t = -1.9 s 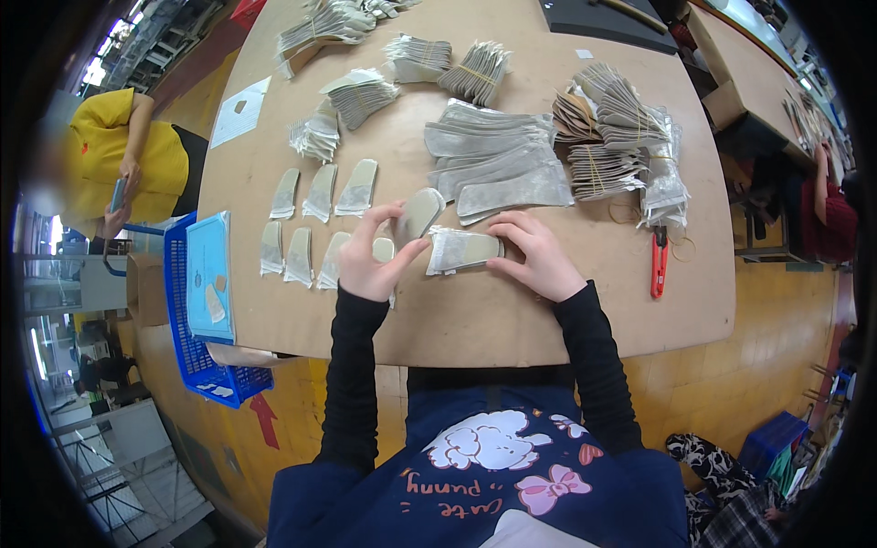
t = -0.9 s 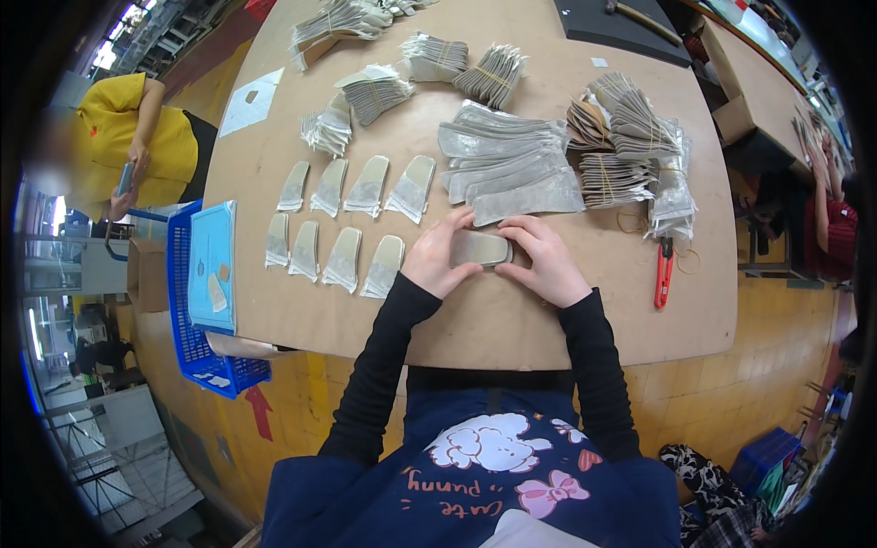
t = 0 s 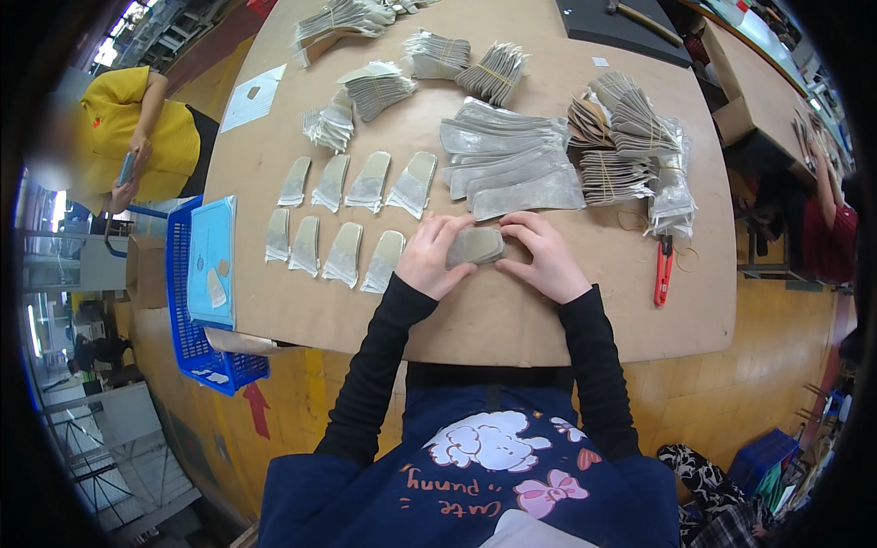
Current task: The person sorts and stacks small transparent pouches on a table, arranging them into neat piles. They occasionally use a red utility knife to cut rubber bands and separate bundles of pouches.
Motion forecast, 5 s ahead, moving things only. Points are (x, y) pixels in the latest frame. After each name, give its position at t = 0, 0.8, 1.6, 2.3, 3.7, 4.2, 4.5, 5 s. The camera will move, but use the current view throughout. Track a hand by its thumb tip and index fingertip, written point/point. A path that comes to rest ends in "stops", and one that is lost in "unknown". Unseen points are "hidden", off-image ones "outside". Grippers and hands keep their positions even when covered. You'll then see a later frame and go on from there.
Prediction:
small stack of short pouches: (474, 244) (269, 296) (294, 305) stops
small stack of short pouches: (482, 256) (460, 253) (477, 250) (481, 272) (334, 326) stops
left hand: (471, 266)/(469, 217) (288, 299)/(269, 299) (454, 287)/(445, 240) (444, 293)/(390, 232) (316, 328)/(333, 337) (372, 345)/(389, 360) (395, 361)/(427, 358) (396, 335)/(433, 352)
right hand: (503, 264)/(504, 234) (506, 262)/(507, 236) (525, 247)/(525, 231) (515, 256)/(506, 249) (545, 266)/(538, 259) (671, 250)/(686, 238) (657, 249)/(674, 234) (662, 256)/(675, 242)

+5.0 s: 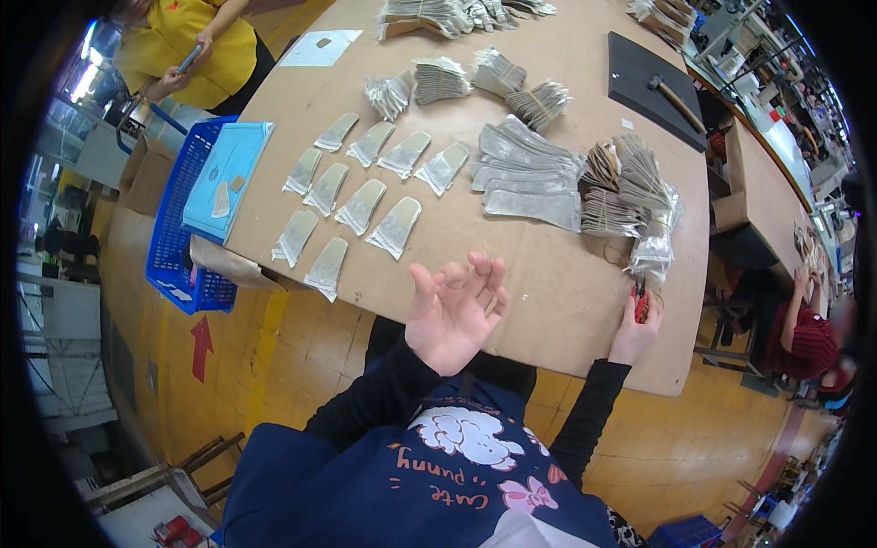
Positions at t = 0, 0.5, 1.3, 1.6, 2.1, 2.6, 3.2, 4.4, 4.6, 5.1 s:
red thread snips: (641, 304) (646, 315) (515, 297) (513, 296) (514, 299) (512, 307) (514, 312) (522, 336) stops
left hand: (406, 266)/(433, 291) (412, 250)/(446, 265) (421, 269)/(492, 279) (419, 272)/(489, 279) (424, 283)/(492, 283) (422, 282)/(486, 291) (428, 281)/(488, 293) (493, 308)/(502, 322) stops
right hand: (633, 299)/(648, 290) (652, 310)/(658, 297) (488, 299)/(505, 275) (487, 297)/(503, 275) (490, 298)/(508, 275) (488, 308)/(503, 283) (490, 314)/(502, 290) (500, 335)/(501, 301) stops

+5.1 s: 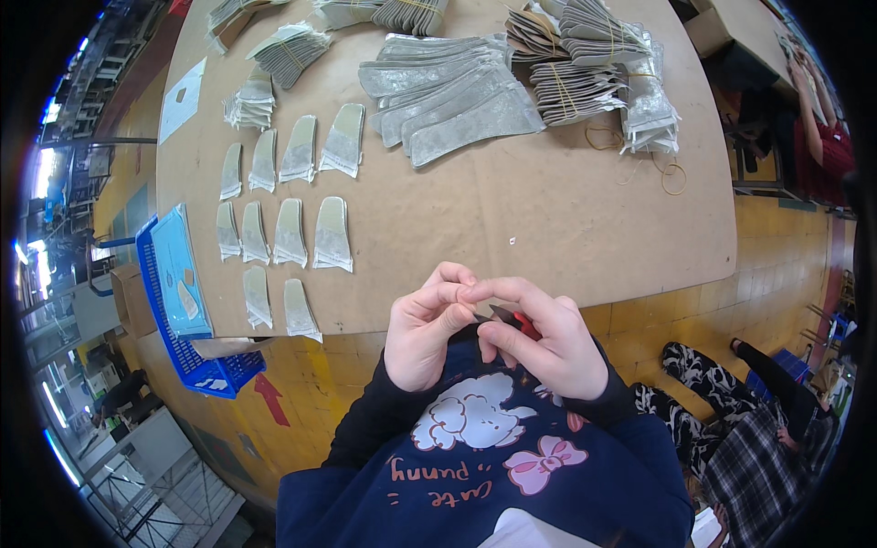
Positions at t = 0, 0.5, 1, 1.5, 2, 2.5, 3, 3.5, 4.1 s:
red thread snips: (514, 321) (513, 316) (519, 309) (586, 247) (627, 216) stops
rubber-banded bundle of pouches: (577, 90) (577, 90) (577, 90) (577, 90) (577, 90) (577, 90) (577, 90) (577, 90) (599, 33)
left hand: (465, 306)/(481, 305) (463, 304)/(477, 301) (469, 307)/(472, 305) (445, 292)/(460, 295) (500, 280)/(488, 275) (508, 280)/(493, 281) stops
right hand: (486, 328)/(467, 291) (485, 322)/(466, 284) (493, 313)/(477, 283) (566, 241)/(559, 220) (794, 430)/(804, 424) unknown

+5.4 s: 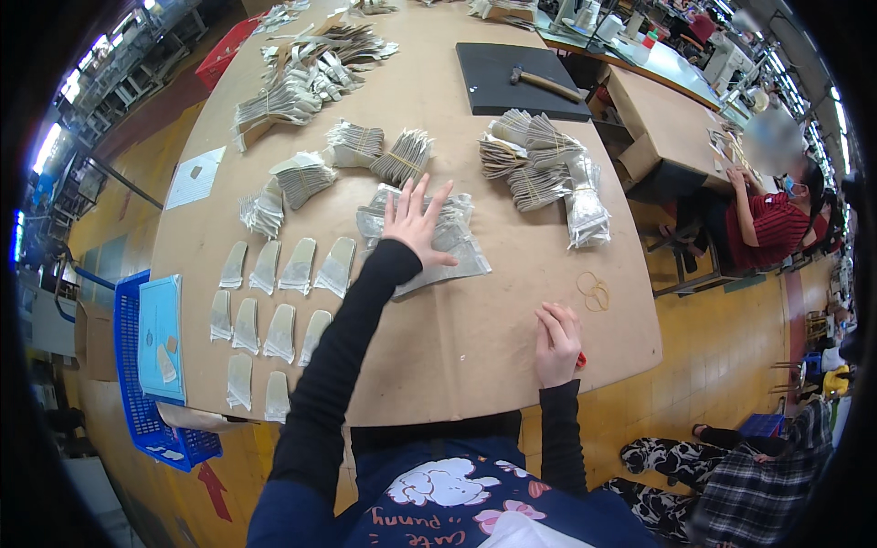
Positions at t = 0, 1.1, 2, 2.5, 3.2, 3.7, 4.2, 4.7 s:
stack of long gray pouches: (432, 241) (447, 307) (424, 325) (417, 330) (414, 331) (421, 337) (420, 343) (414, 335)
long translucent pouch: hidden hidden hidden (412, 326) (472, 283) stops
left hand: (449, 260)/(440, 183) (446, 308)/(432, 283) (436, 356)/(433, 313) (415, 358)/(434, 325) (422, 362)/(437, 323) (419, 359)/(435, 327) (419, 356)/(433, 329) (418, 355)/(431, 321)
right hand: (540, 321)/(540, 315) (466, 336)/(461, 314) (461, 354)/(455, 314) (439, 362)/(450, 342) (438, 346)/(443, 322) (478, 309)/(487, 284) (490, 323)/(496, 309) (436, 352)/(446, 340)

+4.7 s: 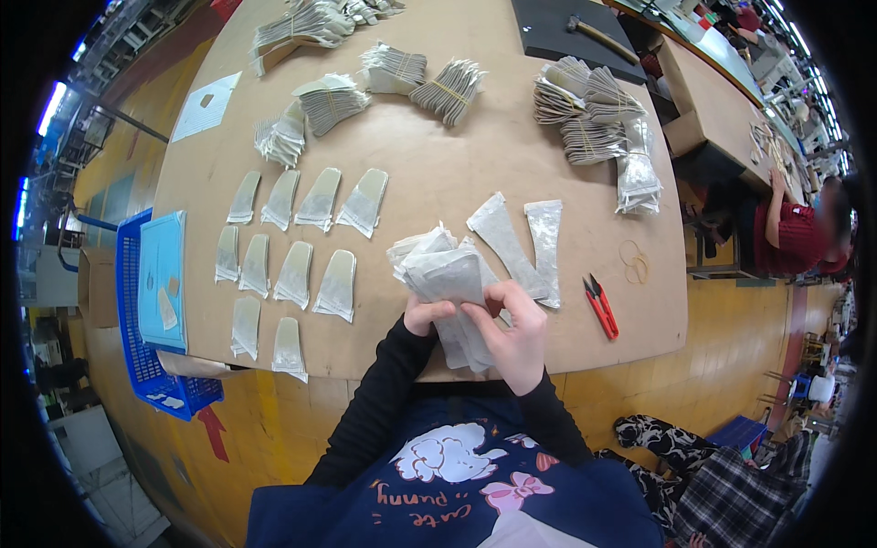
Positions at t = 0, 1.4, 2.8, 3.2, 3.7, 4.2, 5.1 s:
stack of long gray pouches: (447, 285) (436, 281) (439, 289) (429, 282) (436, 278) (433, 280) (417, 279)
long translucent pouch: (507, 244) (501, 237) (467, 173) stops
long translucent pouch: hidden hidden (591, 256) (549, 271) (493, 294) (494, 306) (554, 304)
left hand: (449, 308)/(463, 270) (434, 289)/(446, 233) (429, 289)/(448, 247) (399, 274)/(432, 243) (452, 297)/(447, 254) (434, 293)/(432, 251) (424, 289)/(407, 238)
right hand: (473, 308)/(484, 295) (505, 270)/(520, 235) (576, 272)/(579, 264) (565, 284)/(562, 276) (515, 313)/(516, 303) (489, 319)/(496, 309) (565, 320)/(570, 305)

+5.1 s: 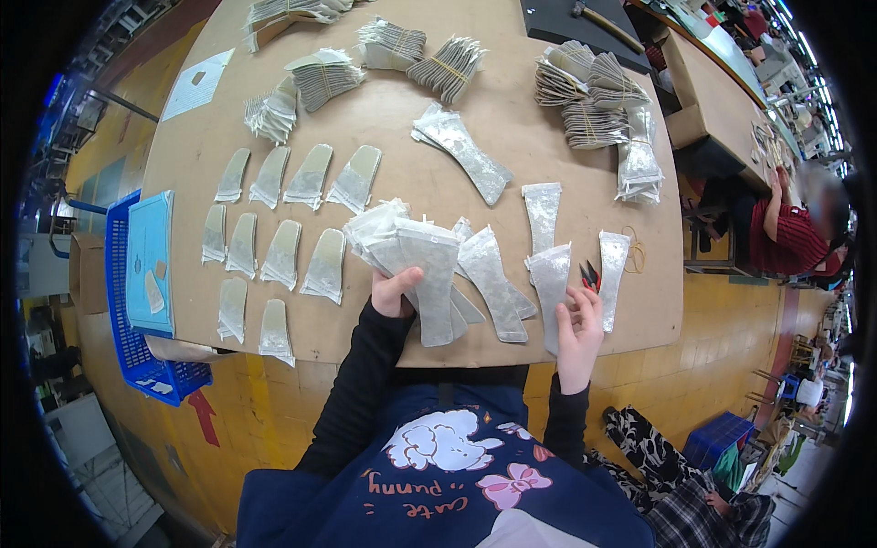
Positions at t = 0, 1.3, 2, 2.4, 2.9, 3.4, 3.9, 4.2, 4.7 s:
long translucent pouch: (611, 278) (611, 278) (611, 278) (611, 278) (611, 278) (616, 270) (461, 276) (534, 234) (513, 100)
long translucent pouch: (492, 281) (492, 281) (484, 259) stops
long translucent pouch: (433, 278) (489, 323) stops
left hand: (416, 271)/(400, 218) (410, 276)/(404, 229) (401, 263)/(397, 218) (397, 261)/(397, 218) (391, 265)/(402, 230) (415, 278)/(419, 241) (426, 283)/(425, 243) (426, 271)/(431, 240) (409, 260)/(431, 229)
right hand: (560, 307)/(565, 292) (540, 310)/(553, 290) (481, 276)/(504, 249) (485, 334)/(501, 291) (514, 300)/(540, 260) (591, 280)/(621, 257) (451, 295)/(472, 264) (527, 245)/(541, 222) (523, 114)/(526, 93)

